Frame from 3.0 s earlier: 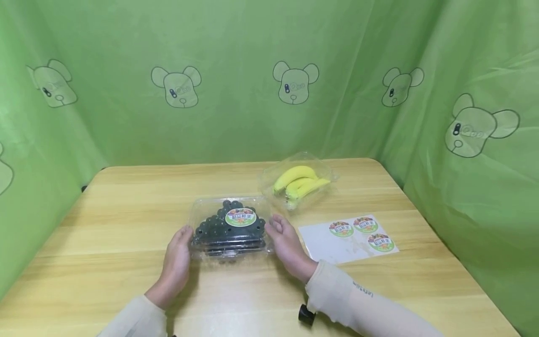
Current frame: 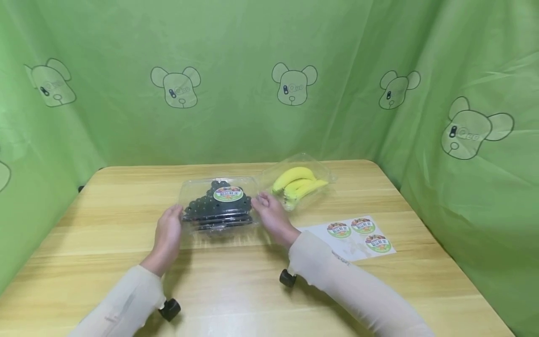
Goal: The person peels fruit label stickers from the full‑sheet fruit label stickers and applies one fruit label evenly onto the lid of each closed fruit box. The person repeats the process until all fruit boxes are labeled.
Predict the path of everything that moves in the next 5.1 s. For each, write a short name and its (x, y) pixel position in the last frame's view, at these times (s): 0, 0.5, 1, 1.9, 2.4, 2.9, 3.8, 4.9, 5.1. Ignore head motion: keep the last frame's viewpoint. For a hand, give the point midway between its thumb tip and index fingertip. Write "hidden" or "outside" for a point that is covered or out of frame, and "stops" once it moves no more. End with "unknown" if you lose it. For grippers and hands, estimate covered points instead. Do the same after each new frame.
clear plastic box of dark grapes: (219, 206) (217, 201) (218, 198) (214, 191) (211, 189) stops
right hand: (270, 194) (268, 189) (268, 186) (262, 179) (259, 178) stops

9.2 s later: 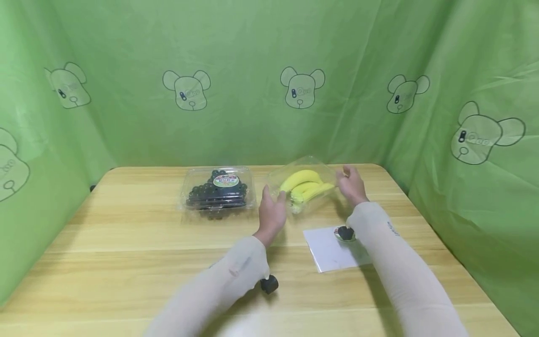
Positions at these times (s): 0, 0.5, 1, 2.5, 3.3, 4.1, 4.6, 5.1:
left hand: (286, 187) (291, 194) (295, 195) (293, 193) (291, 189) (289, 185) (283, 183) (280, 182)

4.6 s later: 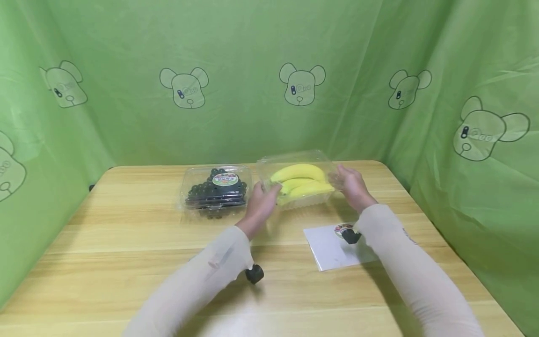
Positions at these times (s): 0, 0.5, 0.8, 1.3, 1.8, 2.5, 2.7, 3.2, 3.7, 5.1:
clear plastic box of bananas: (298, 181) (297, 182) (294, 182) (291, 186) (290, 191) (287, 203) (284, 207) (280, 214) (274, 226) (257, 230)
right hand: (350, 166) (347, 166) (345, 168) (342, 170) (342, 175) (335, 182) (332, 185) (327, 191) (323, 200) (307, 211)

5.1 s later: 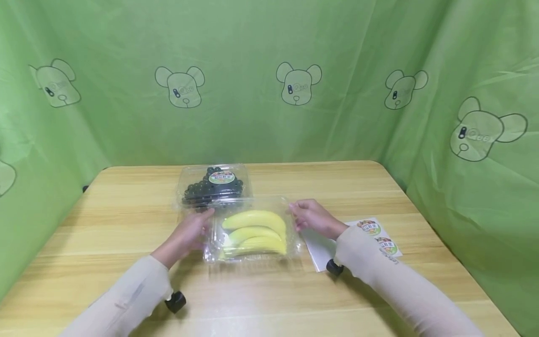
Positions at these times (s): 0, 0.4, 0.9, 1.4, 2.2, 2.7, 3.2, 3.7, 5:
left hand: (227, 214) (226, 207) (228, 206) (230, 213) (231, 213) (231, 212) (230, 208) (232, 196) (324, 209)
right hand: (304, 211) (302, 206) (303, 199) (304, 203) (305, 204) (306, 204) (308, 203) (319, 205) (347, 211)

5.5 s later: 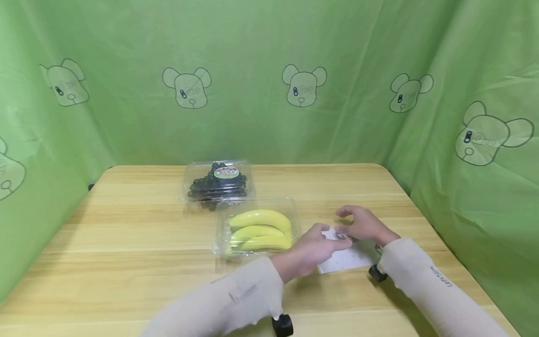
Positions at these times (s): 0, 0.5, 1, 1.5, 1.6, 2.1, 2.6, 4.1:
oval colorful fruit label sticker: (343, 235) (343, 226) (343, 229) (342, 229) (342, 230) (342, 229) (345, 226) (345, 224)
left hand: (352, 233) (351, 247) (351, 248) (350, 249) (350, 249) (350, 249) (349, 248) (344, 246)
right hand: (347, 221) (343, 228) (343, 233) (344, 237) (345, 238) (344, 236) (347, 233) (344, 228)

